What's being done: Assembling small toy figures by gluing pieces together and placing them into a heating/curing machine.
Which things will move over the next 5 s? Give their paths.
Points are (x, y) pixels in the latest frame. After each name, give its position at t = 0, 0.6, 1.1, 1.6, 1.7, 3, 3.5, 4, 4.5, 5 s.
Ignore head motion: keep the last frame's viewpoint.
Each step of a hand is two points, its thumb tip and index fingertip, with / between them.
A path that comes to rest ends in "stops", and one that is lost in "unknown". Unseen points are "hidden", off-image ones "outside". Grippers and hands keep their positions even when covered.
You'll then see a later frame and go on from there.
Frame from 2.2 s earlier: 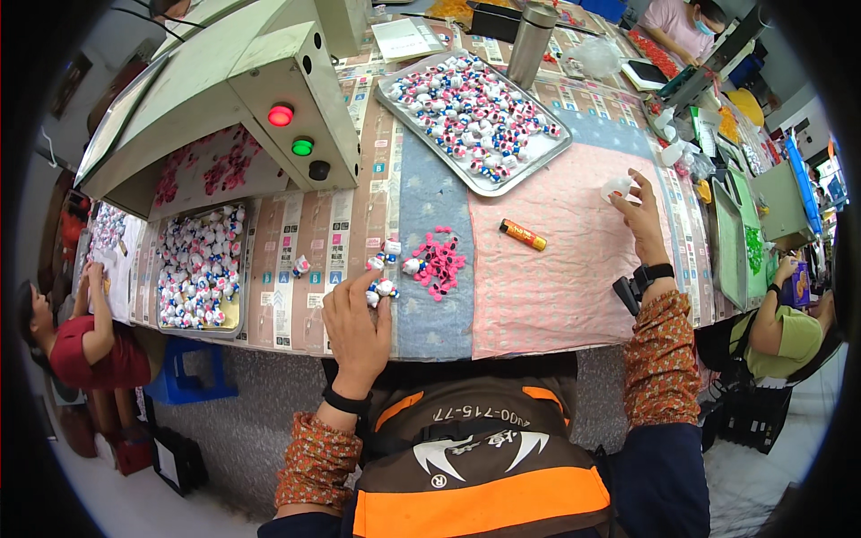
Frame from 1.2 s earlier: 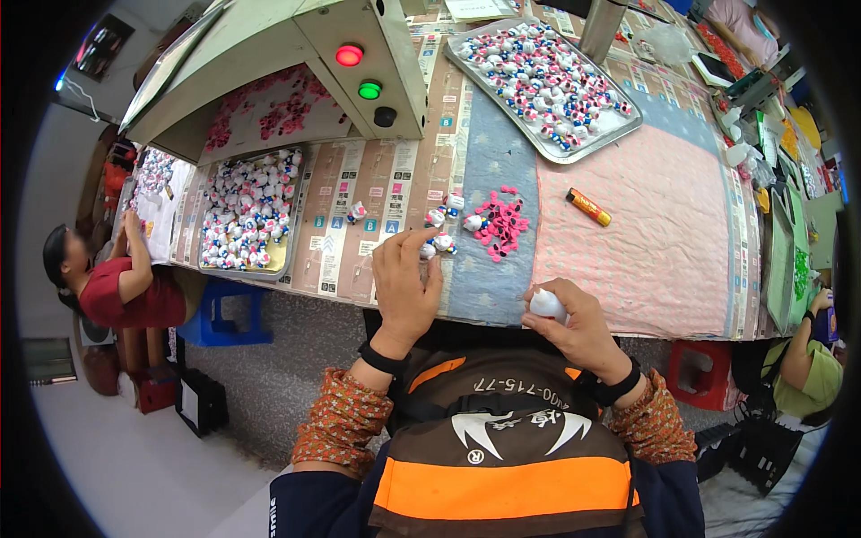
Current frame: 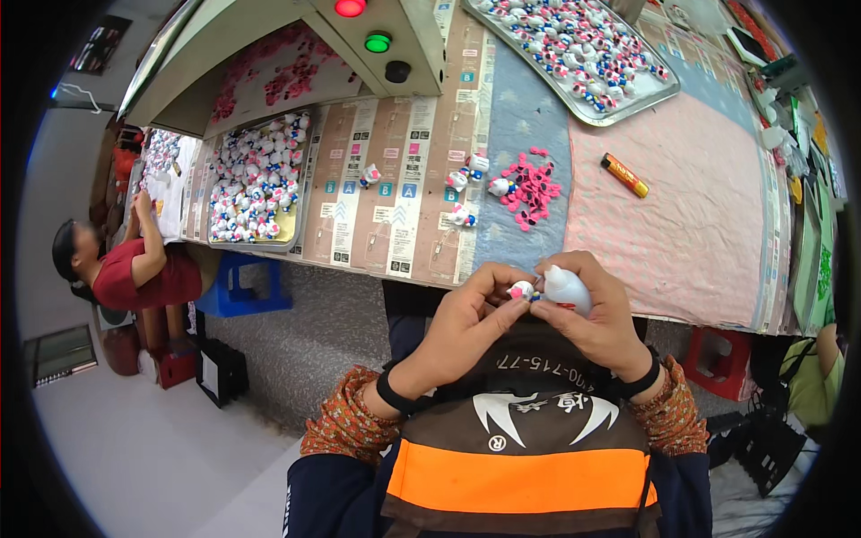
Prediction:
white plastic glue bottle: (566, 289) (564, 295) (559, 300) (565, 307) (564, 309) (627, 220) (627, 220) (627, 220) (626, 223) (600, 330)
white and blue cat figurine: (523, 292) (531, 288) (527, 300) (509, 303) (508, 302) (509, 307) (504, 305) (508, 303) (511, 288) (509, 288)
left hand: (518, 301)/(523, 280) (529, 302)/(536, 271) (521, 315)/(532, 281) (511, 318)/(511, 281) (509, 318)/(509, 281) (511, 323)/(517, 286) (504, 320)/(510, 282) (510, 321)/(512, 277) (511, 305)/(517, 266) (508, 304)/(512, 263)
right hand: (542, 302)/(551, 270) (536, 308)/(542, 295) (534, 315)/(535, 301) (546, 322)/(549, 292) (549, 324)/(552, 292) outside (686, 502)/(679, 486) (735, 308)/(743, 302) (618, 242)/(625, 210) (576, 348)/(594, 299)

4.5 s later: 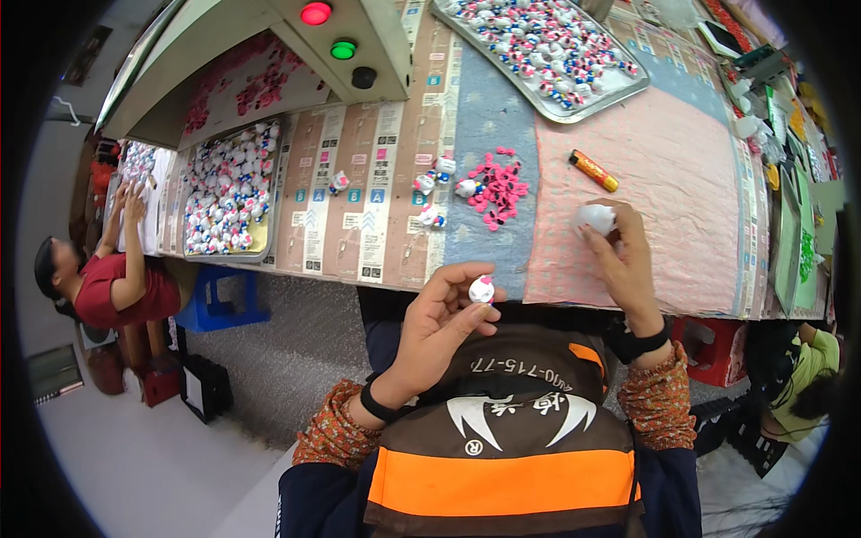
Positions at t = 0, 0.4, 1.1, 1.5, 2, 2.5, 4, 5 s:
white plastic glue bottle: (596, 219) (574, 327) (552, 353) (551, 353) (559, 352) (553, 347) (599, 209) (599, 209)
white and blue cat figurine: (482, 291) (480, 291) (482, 304) (484, 305) (484, 309) (482, 312) (457, 287) (470, 291)
left hand: (483, 307)/(486, 269) (480, 306)/(481, 266) (480, 320)/(484, 280) (482, 323)/(488, 282) (480, 319)/(492, 284) (476, 316)/(494, 287) (448, 298)/(459, 259) (462, 304)/(472, 271)
right hand: (589, 239)/(595, 206) (551, 347)/(566, 297) (533, 362)/(543, 327) (531, 362)/(543, 327) (536, 362)/(548, 328) (535, 357)/(546, 324) (504, 218)/(507, 209) (517, 282)/(509, 264)

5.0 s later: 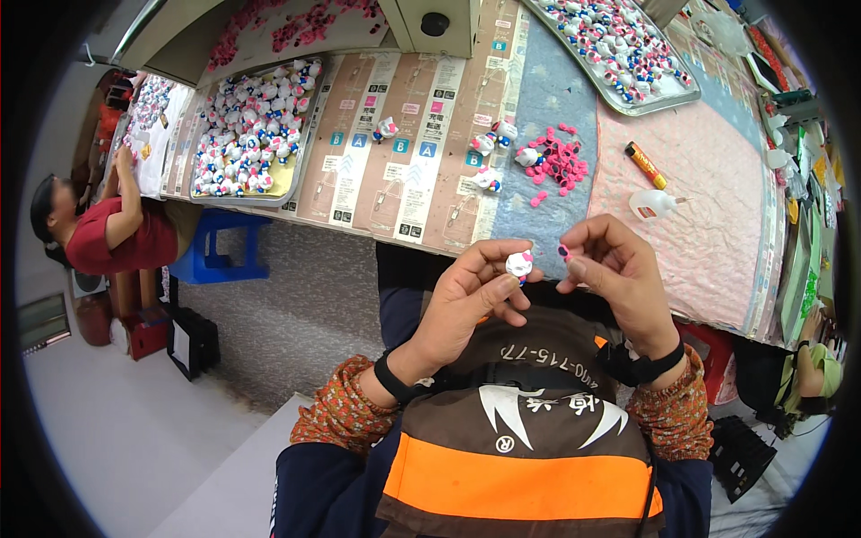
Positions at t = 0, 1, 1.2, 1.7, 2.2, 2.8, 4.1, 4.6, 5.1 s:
white and blue cat figurine: (519, 265) (532, 284) (533, 287) (524, 291) (524, 290) (526, 281) (569, 284) (661, 75) hidden
tiny pink toy sunglasses: (564, 253) (545, 286) (547, 288) (533, 295) (532, 293) (531, 287) (572, 291) hidden hidden
metal tray of figurines with sunglasses: (616, 39) (616, 39) (616, 39) (616, 39) (616, 39) (616, 39) (616, 39) (616, 39) (617, 20)
left hand: (511, 277)/(522, 245) (522, 306)/(534, 265) (524, 306)/(532, 262) (515, 301)/(528, 273) (513, 300)/(527, 269) (513, 290)/(529, 266) (550, 288)/(556, 271) (534, 254)/(547, 251) (509, 247)/(525, 246)
right hand: (574, 261)/(566, 242) (552, 300)/(566, 286) (552, 302)/(568, 293) (542, 308)/(558, 298) (541, 306)/(558, 296) (542, 293)/(554, 287) (572, 303)/(579, 285) (659, 80)/(665, 82) (606, 118)/(614, 109)

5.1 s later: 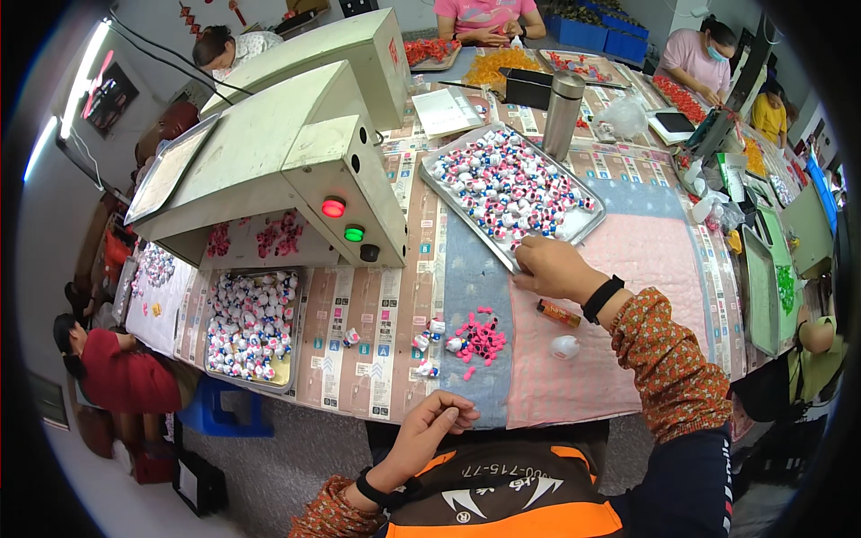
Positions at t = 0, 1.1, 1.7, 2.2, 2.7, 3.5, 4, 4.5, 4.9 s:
metal tray of figurines with sunglasses: (511, 188) (537, 209) stops
stainless steel thermos: (562, 117) (568, 118) (536, 86) (583, 90) (674, 133) (681, 139) (681, 135) (663, 151) (663, 151)
left hand: (454, 410)/(467, 406) (434, 405)/(442, 400) (429, 411)/(437, 406) (433, 404)/(441, 400) (431, 406)/(439, 404) (433, 404)/(439, 399) (431, 409)/(440, 404) (433, 397)/(443, 389) (408, 363)/(408, 353)
right hand: (522, 278)/(528, 268) (552, 115)/(577, 100) (517, 90)/(548, 70) (559, 89)/(586, 74) (665, 125)/(692, 125) (668, 136)/(691, 139) (677, 141)/(691, 143) (592, 344)/(581, 315) (561, 353)/(559, 333)

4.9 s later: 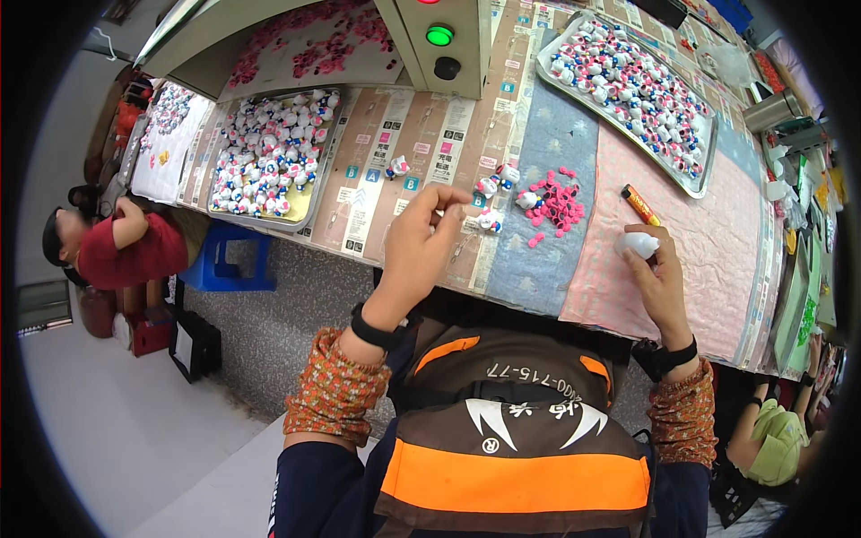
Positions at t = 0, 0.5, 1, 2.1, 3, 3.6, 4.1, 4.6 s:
white plastic glue bottle: (636, 245) (628, 284) (563, 318) (579, 372) (581, 371) (635, 320) (655, 259) (661, 254)
white and blue cat figurine: (486, 187) (482, 178) (511, 311) (508, 319) (506, 324) (501, 319) (498, 322) (492, 327)
left hand: (463, 213)/(465, 201) (489, 195)/(476, 171) (516, 334)/(526, 296) (503, 332)/(513, 295) (500, 333)/(516, 303) (492, 322)/(512, 298) (491, 326)/(510, 302) (486, 332)/(502, 309)
right hand: (630, 255)/(634, 232) (613, 292)/(618, 274) (549, 333)/(545, 295) (552, 380)/(573, 357) (554, 380)/(575, 355) (626, 319)/(645, 285) (650, 262)/(658, 242) (655, 262)/(667, 238)

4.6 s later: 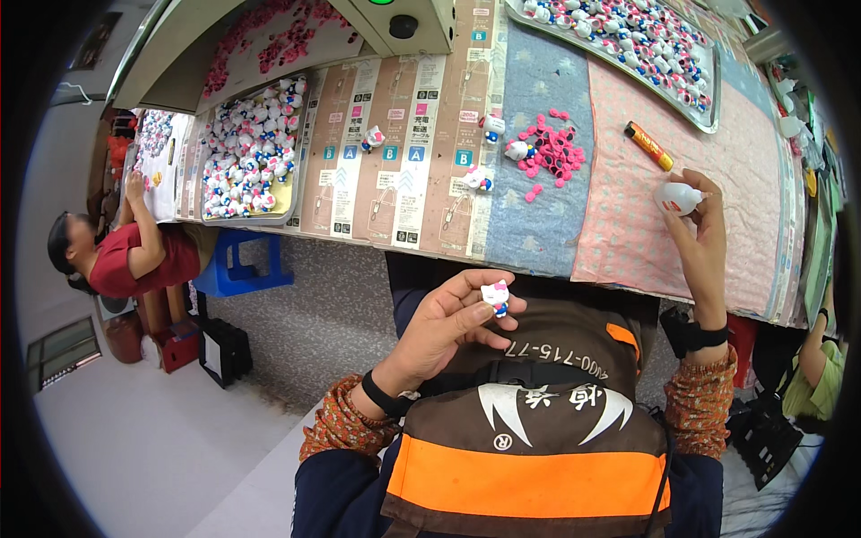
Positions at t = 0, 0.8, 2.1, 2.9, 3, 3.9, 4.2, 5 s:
white and blue cat figurine: (495, 297) (497, 280) (516, 264) (520, 278) (519, 281) (517, 301) (518, 305) (517, 288)
tiny pink toy sunglasses: hidden hidden (559, 254) (527, 287) (526, 290) (525, 306) (526, 310) (521, 296)
left hand: (489, 304)/(506, 276) (488, 288)/(505, 256) (509, 275)/(522, 242) (518, 302)/(520, 254) (518, 303)/(518, 255) (508, 315)/(519, 280) (510, 315)/(523, 282) (506, 299)/(509, 277)
right hand: (673, 208)/(682, 180) (573, 196)/(563, 183) (571, 246)/(564, 236) (543, 290)/(546, 278) (543, 291)/(547, 280) (531, 315)/(538, 285) (531, 314)/(541, 292) (524, 306)/(534, 285)

